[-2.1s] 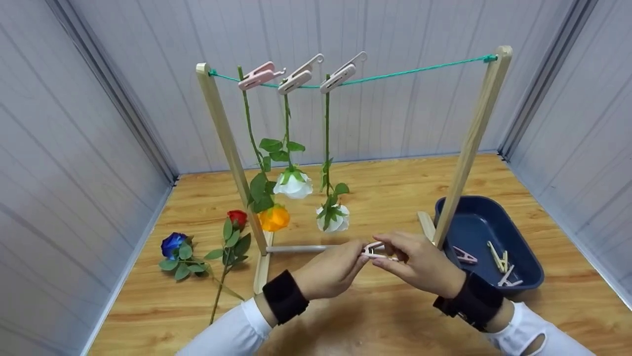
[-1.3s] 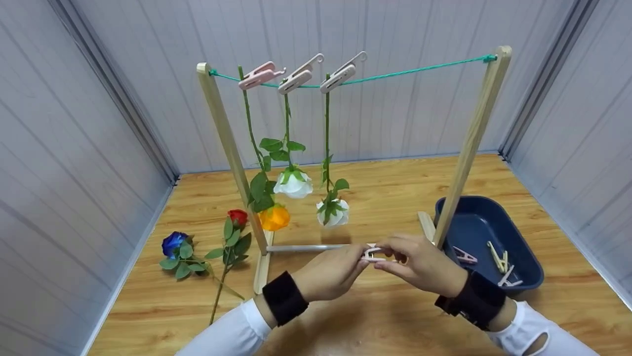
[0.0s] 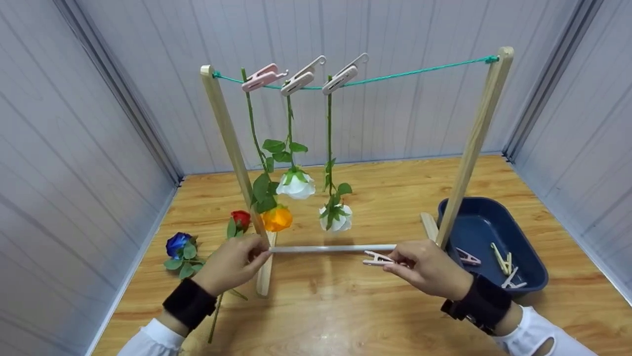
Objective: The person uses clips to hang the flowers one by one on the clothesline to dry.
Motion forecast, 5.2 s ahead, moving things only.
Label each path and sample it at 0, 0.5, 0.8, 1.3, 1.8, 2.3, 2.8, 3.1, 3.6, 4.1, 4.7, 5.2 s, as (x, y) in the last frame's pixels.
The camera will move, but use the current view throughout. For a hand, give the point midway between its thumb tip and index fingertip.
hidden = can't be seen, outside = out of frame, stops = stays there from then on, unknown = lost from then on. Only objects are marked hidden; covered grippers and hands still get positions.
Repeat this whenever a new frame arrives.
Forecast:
blue rose: (192, 259) (192, 259) (190, 254) (186, 255) (181, 256) (181, 250) (207, 263) (226, 273) (264, 270) (293, 254) (323, 244) (344, 223)
off-white hooked clip: (380, 259) (380, 261) (381, 262) (381, 263) (380, 264) (381, 264) (381, 264) (382, 264) (383, 253) (384, 236) (384, 202) (386, 176)
left hand: (266, 254) (234, 270) (228, 275) (219, 285) (224, 279) (224, 254) (219, 228) (230, 223) (274, 214) (301, 202) (330, 188) (350, 166)
right hand: (385, 266) (385, 267) (387, 267) (387, 269) (386, 270) (386, 269) (386, 269) (388, 269) (389, 259) (390, 243) (393, 209) (395, 177)

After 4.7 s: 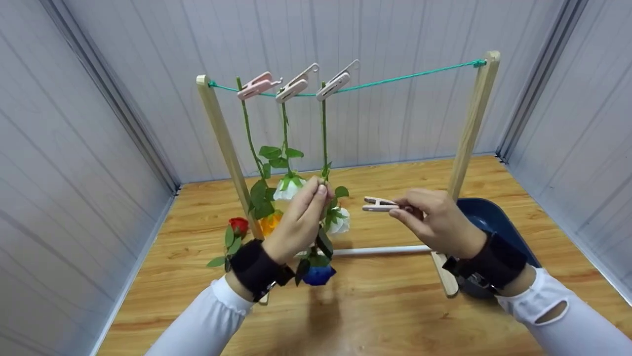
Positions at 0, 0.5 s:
blue rose: (320, 247) (341, 227)
off-white hooked clip: (380, 205) (381, 179)
left hand: (327, 192) (345, 170)
right hand: (389, 211) (390, 180)

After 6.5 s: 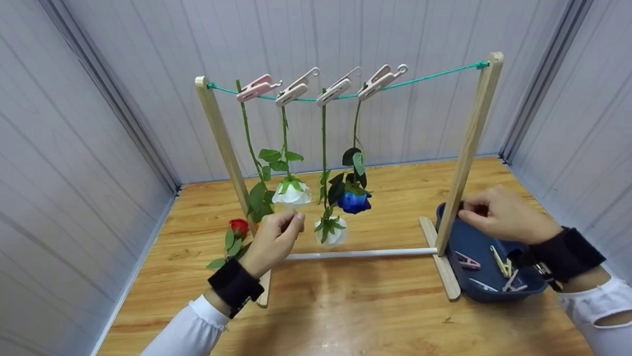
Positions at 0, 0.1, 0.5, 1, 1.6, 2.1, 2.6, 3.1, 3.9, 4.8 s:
pink hooked clip: (468, 261) (468, 261) (468, 261) (468, 261) (471, 259) (480, 236) (476, 237) (431, 241) (382, 258) (370, 264)
left hand: (299, 223) (297, 227) (294, 238) (299, 246) (301, 249) (303, 250) (306, 247) (324, 242) (368, 255) (362, 267)
right hand: (463, 217) (467, 222) (467, 240) (456, 245) (462, 240) (474, 224) (471, 224) (432, 229) (394, 250) (370, 267)

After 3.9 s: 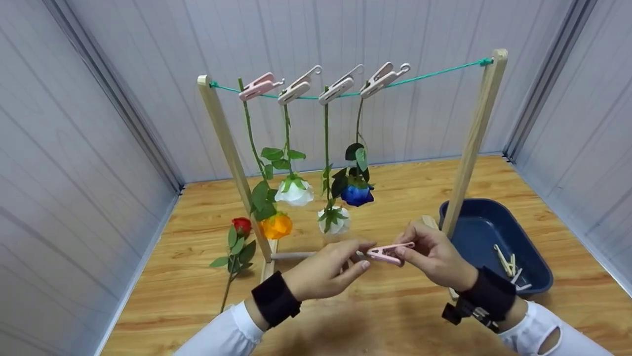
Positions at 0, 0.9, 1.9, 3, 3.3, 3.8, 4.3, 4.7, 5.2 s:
red rose: (234, 261) (234, 261) (234, 261) (234, 261) (233, 265) (235, 263) (238, 257) (239, 246) (238, 231)
pink hooked clip: (385, 255) (373, 262) (381, 256) (392, 265) stops
left hand: (371, 253) (365, 265) (310, 267) (229, 295) (223, 299) (222, 296) (234, 276) (234, 262) (233, 242)
right hand: (396, 247) (373, 264) (386, 259) (396, 267) stops

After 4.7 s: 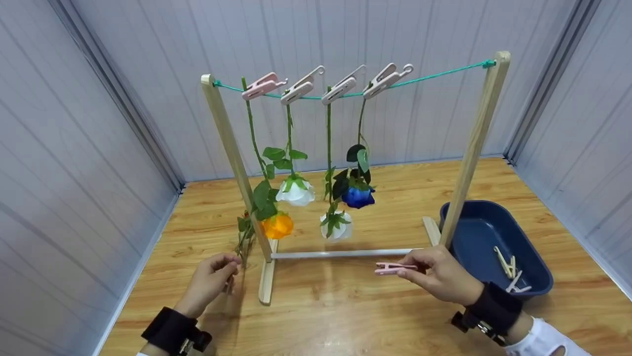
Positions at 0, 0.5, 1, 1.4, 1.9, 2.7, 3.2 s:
red rose: (241, 244) (240, 229) (234, 229) (228, 237) (228, 246) (294, 244) (331, 230)
pink hooked clip: (392, 269) (392, 269) (392, 270) (391, 271) (393, 268) (401, 230) (417, 189)
left hand: (234, 261) (233, 241) (209, 222) (197, 202) (209, 203) (288, 185) (334, 171)
right hand: (396, 270) (396, 271) (396, 271) (395, 272) (397, 267) (410, 233) (429, 193)

